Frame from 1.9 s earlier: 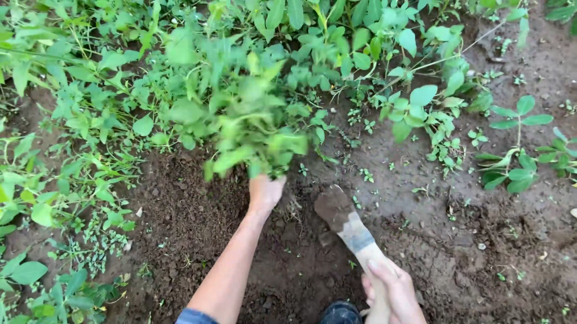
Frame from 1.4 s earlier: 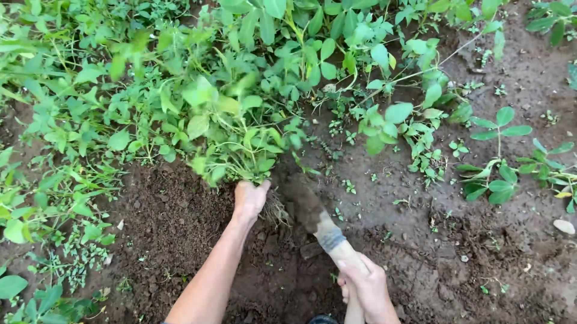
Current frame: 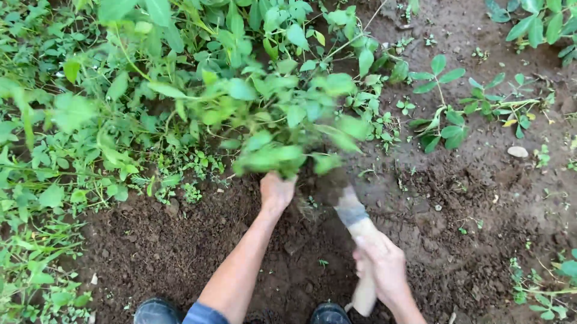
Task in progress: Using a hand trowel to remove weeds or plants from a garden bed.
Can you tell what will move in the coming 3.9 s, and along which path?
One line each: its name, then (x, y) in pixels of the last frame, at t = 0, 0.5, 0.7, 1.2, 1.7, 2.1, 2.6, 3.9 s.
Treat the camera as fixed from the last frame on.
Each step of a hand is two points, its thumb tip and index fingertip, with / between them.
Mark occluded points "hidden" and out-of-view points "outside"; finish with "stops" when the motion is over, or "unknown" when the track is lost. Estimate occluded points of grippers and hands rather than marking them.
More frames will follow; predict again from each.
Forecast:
wooden-handled hand trowel: (355, 223) (337, 243) (344, 229) (318, 193) (314, 196) (327, 163) (331, 162) (313, 187)
large bunch of leafy weeds with roots: (281, 124) (289, 140) (210, 121) (281, 95) (191, 122) (291, 87) (335, 111) (135, 172)
left hand: (302, 175)/(298, 174) (287, 195)/(284, 186) (257, 163)/(254, 160) (292, 150)/(269, 125) (252, 148)/(249, 143) (305, 128)/(294, 125) (301, 121)/(295, 117) (200, 177)/(183, 173)
right hand: (360, 242)/(359, 236) (346, 264)/(347, 252) (350, 249)/(348, 246) (320, 198)/(315, 200) (319, 218)/(327, 196) (330, 165)/(326, 168) (327, 164)/(327, 165) (320, 201)/(327, 198)

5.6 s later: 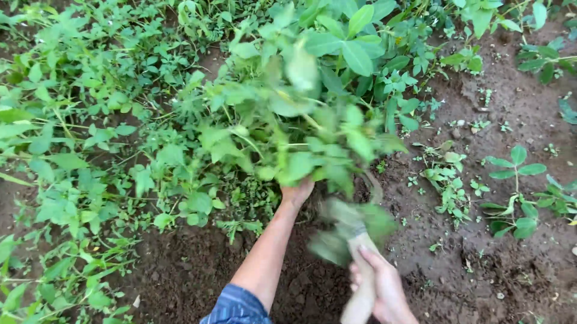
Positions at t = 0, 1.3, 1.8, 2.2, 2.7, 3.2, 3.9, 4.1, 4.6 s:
wooden-handled hand trowel: (358, 241) (342, 247) (311, 246) (323, 260) (292, 243) (322, 252) (282, 249) (272, 249) (303, 242)
large bunch of leafy weeds with roots: (293, 131) (131, 230) (301, 171) (221, 152) (204, 169) (105, 227) (276, 164) (243, 157) (120, 222)
left hand: (285, 165)/(295, 155) (208, 223)/(202, 225) (279, 207)/(273, 188) (256, 194)/(253, 189) (245, 207)/(243, 199) (195, 234)/(191, 227) (250, 208)/(235, 200) (225, 219)/(220, 218) (180, 231)/(185, 226)
right hand: (362, 250)/(354, 248) (359, 282)/(356, 277) (320, 258)/(318, 258) (332, 289)/(333, 273) (301, 275)/(303, 258) (335, 288)/(336, 278) (285, 264)/(285, 265) (281, 273)/(283, 263) (314, 277)/(314, 269)

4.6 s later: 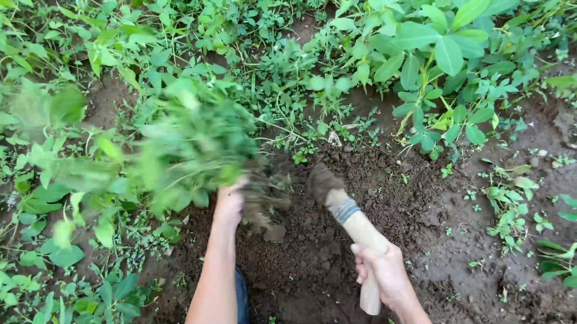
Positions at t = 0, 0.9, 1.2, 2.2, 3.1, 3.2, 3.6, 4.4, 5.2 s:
wooden-handled hand trowel: (349, 218) (332, 200) (328, 208) (299, 193) (310, 215) (303, 206) (277, 211) (344, 216) (321, 222)
large bunch of leafy weeds with roots: (194, 148) (328, 109) (219, 147) (311, 109) (204, 127) (206, 136) (184, 160) (201, 151) (284, 133)
left hand: (239, 173)/(242, 171) (316, 155)/(306, 143) (243, 179)/(234, 170) (293, 148)/(286, 138) (250, 161)/(243, 156) (251, 163)/(247, 163) (235, 182)/(225, 177) (242, 180)/(240, 173) (296, 182)/(266, 166)
right hand: (352, 252)/(352, 246) (327, 216)/(327, 213) (333, 240)/(339, 218) (298, 199)/(297, 202) (312, 243)/(316, 233) (307, 226)/(307, 227) (289, 234)/(294, 208) (348, 243)/(351, 224) (324, 255)/(331, 226)

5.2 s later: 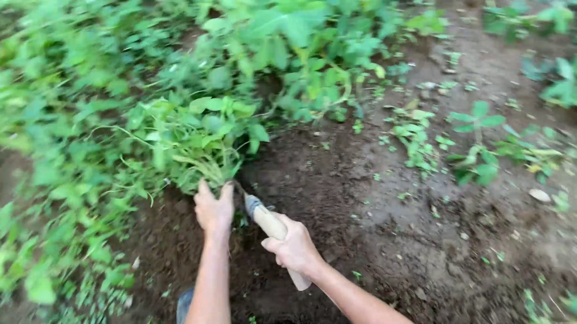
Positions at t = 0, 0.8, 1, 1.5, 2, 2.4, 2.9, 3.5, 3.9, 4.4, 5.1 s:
wooden-handled hand trowel: (259, 213) (370, 231) (367, 244) (370, 236) (410, 230) (485, 232) (480, 231) (431, 227) (385, 233) (423, 224) (332, 251)
large bunch of leafy weeds with roots: (200, 144) (272, 146) (281, 147) (289, 153) (281, 159) (305, 173) (433, 206) (452, 202) stops
small weed sprig: hidden hidden hidden hidden hidden hidden (327, 229) (279, 193) (296, 188) hidden hidden
left hand: (231, 185)/(200, 181) (296, 198)/(277, 181) (301, 194)/(276, 178) (308, 211)/(293, 193) (316, 215)/(351, 172) (385, 196)/(399, 196) (420, 241)/(431, 236) (271, 195)/(276, 183) (292, 188)/(297, 179) (318, 216)/(328, 208) (259, 220)/(261, 212)
right hand: (269, 241)/(270, 213) (381, 270)/(385, 234) (379, 287)/(382, 257) (379, 273)/(381, 252) (409, 258)/(407, 252) (474, 266)/(472, 258) (471, 265)/(473, 256) (425, 254)/(430, 243) (389, 265)/(392, 250) (416, 250)/(422, 238) (351, 280)/(348, 265)

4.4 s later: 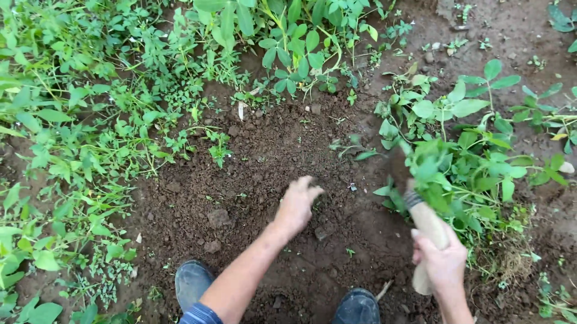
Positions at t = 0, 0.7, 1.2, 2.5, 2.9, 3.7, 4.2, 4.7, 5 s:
wooden-handled hand trowel: (417, 207) (321, 236) (276, 194) (195, 204) (182, 210) (166, 215) (156, 218) (136, 231) (188, 197)
bunch of thin-stemmed weeds: hidden (82, 182) (82, 182) (59, 178) (66, 170) (12, 215) (76, 176) (25, 223) (11, 186)
left hand: (309, 201)/(318, 193) (249, 206)/(250, 197) (185, 199)/(192, 196) (157, 180)/(141, 177) (148, 176)/(152, 179) (95, 222)/(98, 217) (147, 202)/(133, 199) (100, 216)/(99, 214) (106, 181)/(106, 180)
right hand: (409, 235)/(417, 222) (338, 265)/(337, 251) (293, 219)/(288, 198) (200, 214)/(207, 217) (190, 225)/(198, 220) unknown

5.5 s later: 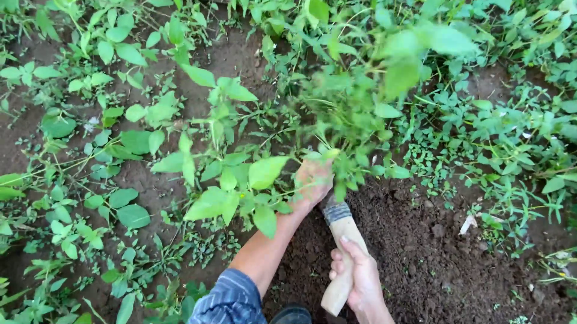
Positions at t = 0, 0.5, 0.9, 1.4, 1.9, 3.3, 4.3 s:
wooden-handled hand trowel: (342, 225) (322, 245) (320, 220) (343, 236) (359, 218) (414, 295) (442, 251)
bunch of thin-stemmed weeds: (343, 121) (265, 139) (245, 127) (277, 138) (339, 108) (390, 136) (455, 143)
left hand: (327, 167)/(325, 169) (283, 172)/(281, 160) (292, 161)/(279, 149) (299, 170)/(299, 165) (328, 157)/(325, 149) (397, 200)/(391, 183) (440, 208)/(443, 181)
right hand: (343, 241)/(340, 242) (327, 276)/(338, 252) (330, 255)/(328, 254) (348, 273)/(352, 271) (355, 239)/(355, 237) outside (441, 265)/(433, 264)

